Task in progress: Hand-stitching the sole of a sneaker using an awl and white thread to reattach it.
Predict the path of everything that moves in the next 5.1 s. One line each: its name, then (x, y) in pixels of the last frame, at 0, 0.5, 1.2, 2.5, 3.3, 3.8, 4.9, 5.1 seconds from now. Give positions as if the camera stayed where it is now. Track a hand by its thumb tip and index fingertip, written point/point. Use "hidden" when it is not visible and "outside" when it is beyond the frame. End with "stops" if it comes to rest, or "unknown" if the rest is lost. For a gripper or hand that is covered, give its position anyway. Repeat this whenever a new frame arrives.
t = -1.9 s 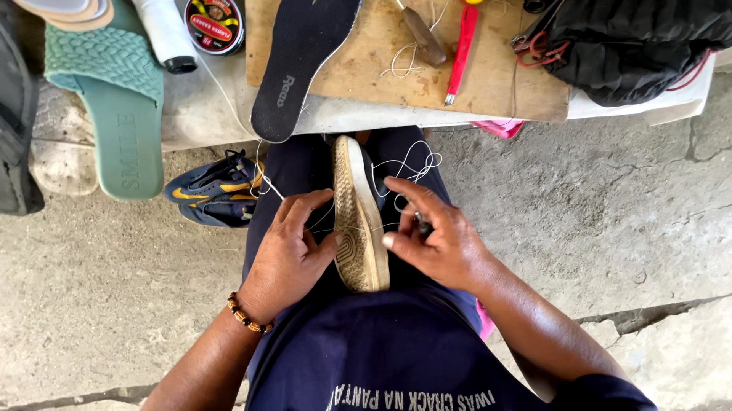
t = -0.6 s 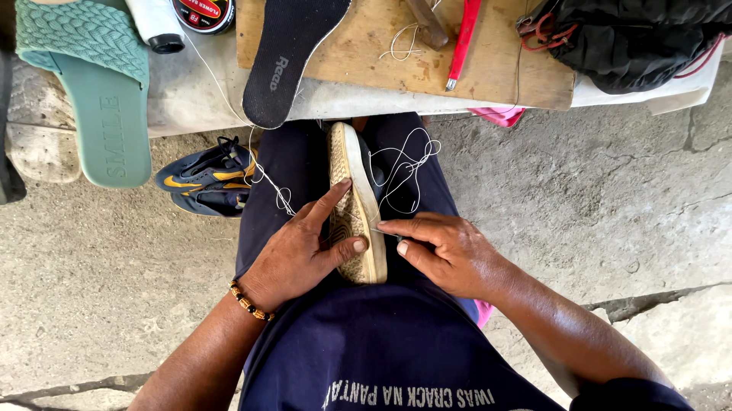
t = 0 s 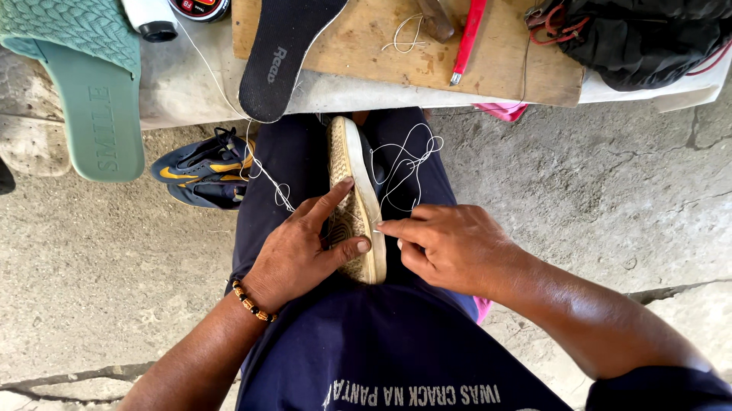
stitching awl with red and black handle: (401, 237) (405, 231) (398, 234) (402, 218) (406, 221) (404, 221) (404, 224) (409, 224)
white stitching thread: (406, 167) (406, 167) (406, 167) (406, 163) (405, 163) (339, 216) (356, 221) (358, 218)
left hand: (366, 244)/(348, 180) (373, 247)/(352, 177) (374, 245)/(357, 174) (354, 216)/(354, 204) (339, 218)/(342, 209) (244, 205)/(250, 183) (356, 240)/(365, 213) (359, 234)/(368, 210)
right hand: (403, 242)/(381, 228) (408, 238)/(386, 228) (403, 237)/(390, 230) (393, 227)/(394, 211) (397, 232)/(395, 217) (397, 235)/(393, 217) (392, 234)/(405, 224) (393, 234)/(410, 222)

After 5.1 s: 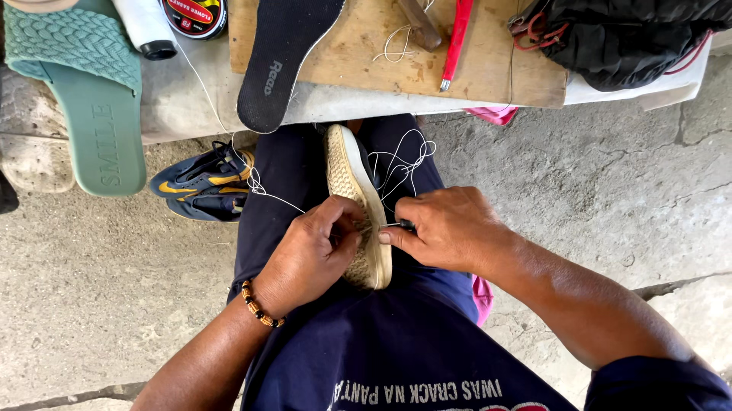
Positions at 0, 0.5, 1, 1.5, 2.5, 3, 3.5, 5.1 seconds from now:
stitching awl with red and black handle: (405, 226) (407, 229) (436, 225) (398, 220) (403, 213) (389, 227) (407, 213) (684, 204)
white stitching thread: (355, 223) (391, 187) (404, 208) (371, 219) (381, 212) (379, 203) (383, 212) (432, 207)
left hand: (356, 238)/(364, 214) (382, 259)/(377, 191) (387, 265)/(379, 195) (308, 222)/(290, 245) (359, 227)/(359, 221) (373, 248)/(366, 198) (357, 226)/(365, 212) (329, 245)/(329, 246)
right hand: (389, 236)/(406, 224) (385, 237)/(382, 229) (436, 214)/(423, 215) (353, 248)/(384, 211) (393, 221)/(382, 207) (383, 203)/(378, 226) (398, 222)/(389, 206) outside

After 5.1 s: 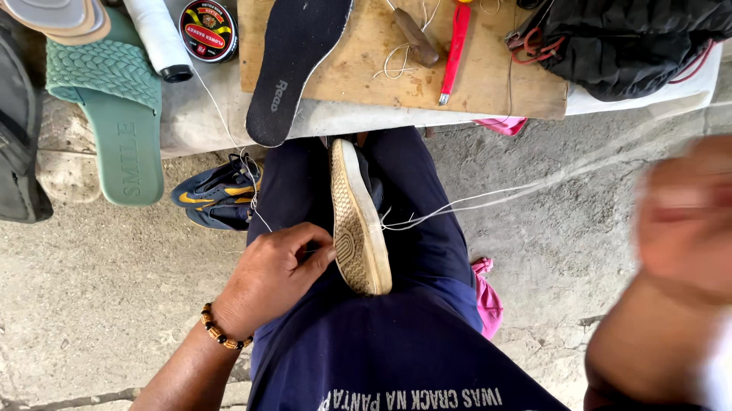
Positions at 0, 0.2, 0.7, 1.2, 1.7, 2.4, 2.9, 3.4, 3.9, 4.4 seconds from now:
stitching awl with red and black handle: (679, 213) (421, 228) (413, 241) (398, 239) (465, 199) (403, 248) (400, 249) (400, 250) (396, 247) (397, 232)
white stitching thread: (429, 216) (386, 225) (391, 231) (386, 232) (386, 209) (393, 214) (393, 218) (395, 224) (404, 209) (321, 231)
left hand: (330, 253)/(331, 253) (323, 250)/(322, 250) (353, 266)/(339, 272) (333, 248)/(314, 245) (325, 246)/(307, 207) (372, 257)/(349, 193) (376, 260)/(352, 196) (377, 263)/(360, 205) (375, 263)/(359, 204) (340, 248)/(314, 212)
right hand: outside/(729, 192) (425, 231)/(414, 207) (432, 237)/(418, 242) (365, 251)/(394, 239) (445, 211)/(438, 192) (400, 252)/(376, 233) (401, 250)/(378, 238) (396, 253)/(387, 249) (390, 251)/(387, 244) (391, 248)/(390, 232)

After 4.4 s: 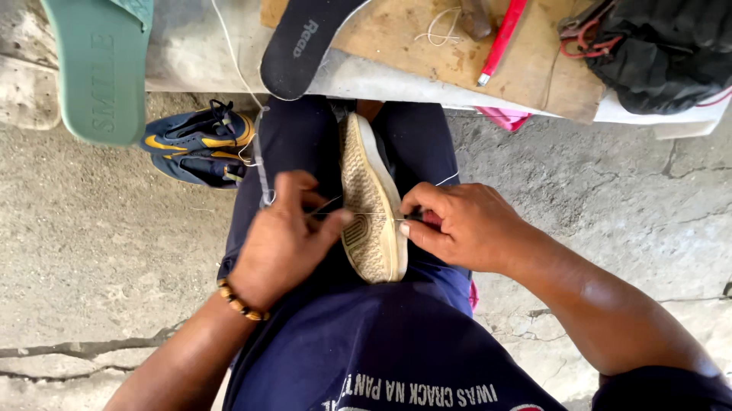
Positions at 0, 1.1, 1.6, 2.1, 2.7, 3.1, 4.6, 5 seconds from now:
stitching awl with red and black handle: (416, 217) (417, 222) (433, 218) (469, 229) (411, 221) (426, 212) (463, 209) (454, 205)
white stitching thread: (332, 204) (366, 218) (407, 207) (421, 214) (351, 210) (351, 210) (413, 202) (412, 196)
left hand: (353, 226)/(325, 182) (369, 239)/(377, 211) (385, 222)/(378, 183) (405, 262)/(397, 185) (271, 186)/(274, 155) (269, 185)/(259, 148) (358, 226)/(362, 210) (350, 224)/(343, 228)
right hand: (408, 233)/(407, 216) (402, 233)/(418, 225) (399, 237)/(433, 215) (466, 220)/(460, 213) (379, 239)/(405, 211) (419, 214)/(411, 200) (476, 211)/(463, 201) (437, 201)/(434, 198)

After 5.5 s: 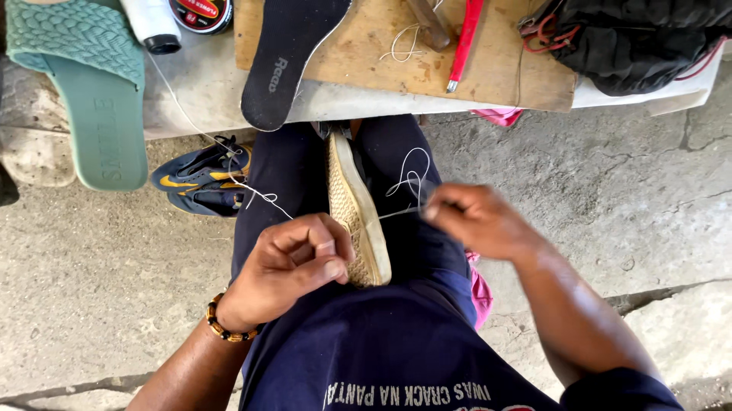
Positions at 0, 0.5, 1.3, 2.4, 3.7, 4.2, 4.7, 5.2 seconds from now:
stitching awl with red and black handle: (448, 208) (408, 229) (429, 228) (403, 244) (402, 237) (398, 232) (399, 233) (421, 227)
white stitching thread: (398, 209) (386, 225) (388, 214) (395, 220) (368, 238) (362, 237) (364, 239) (387, 221)
left hand: (344, 265)/(326, 274) (355, 244)/(349, 230) (358, 252)/(340, 234) (378, 260)/(363, 234) (384, 259)/(365, 229) (345, 256)/(345, 256) (367, 257)/(369, 226) (375, 246)/(370, 212)
right hand: (430, 214)/(425, 218) (389, 236)/(388, 231) (423, 231)/(406, 214) (401, 244)/(386, 240) (394, 246)/(393, 236) (392, 239)/(398, 227) (389, 244)/(401, 233) (388, 246)/(424, 221)

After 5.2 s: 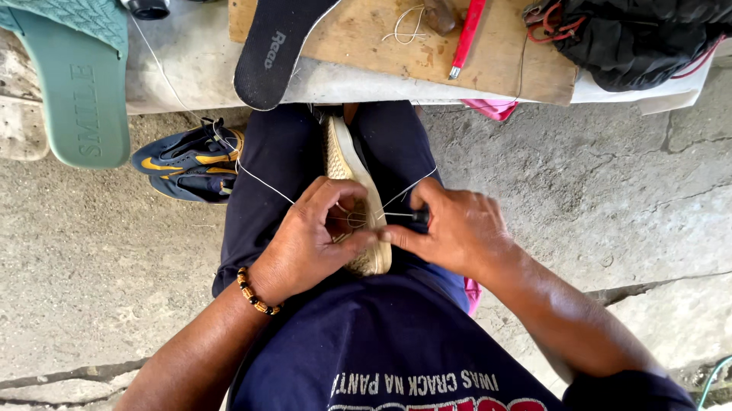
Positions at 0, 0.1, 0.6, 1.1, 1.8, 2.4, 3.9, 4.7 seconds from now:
stitching awl with red and black handle: (417, 216) (409, 226) (442, 221) (394, 226) (406, 214) (484, 208) (420, 225) (406, 232)
white stitching thread: (383, 209) (387, 203) (398, 215) (330, 214) (379, 215) (415, 198) (390, 220) (405, 200)
left hand: (370, 235)/(367, 199) (379, 247)/(370, 185) (379, 255)/(369, 188) (240, 190)/(227, 214) (346, 231)/(351, 203) (354, 247)/(325, 262) (360, 236)/(346, 222) (362, 230)/(348, 219)
right hand: (384, 235)/(420, 211) (382, 236)/(397, 213) (420, 228)/(418, 215) (364, 246)/(386, 216) (399, 219)/(389, 206) (483, 209)/(453, 204) (402, 229)/(415, 238) (362, 244)/(399, 239)

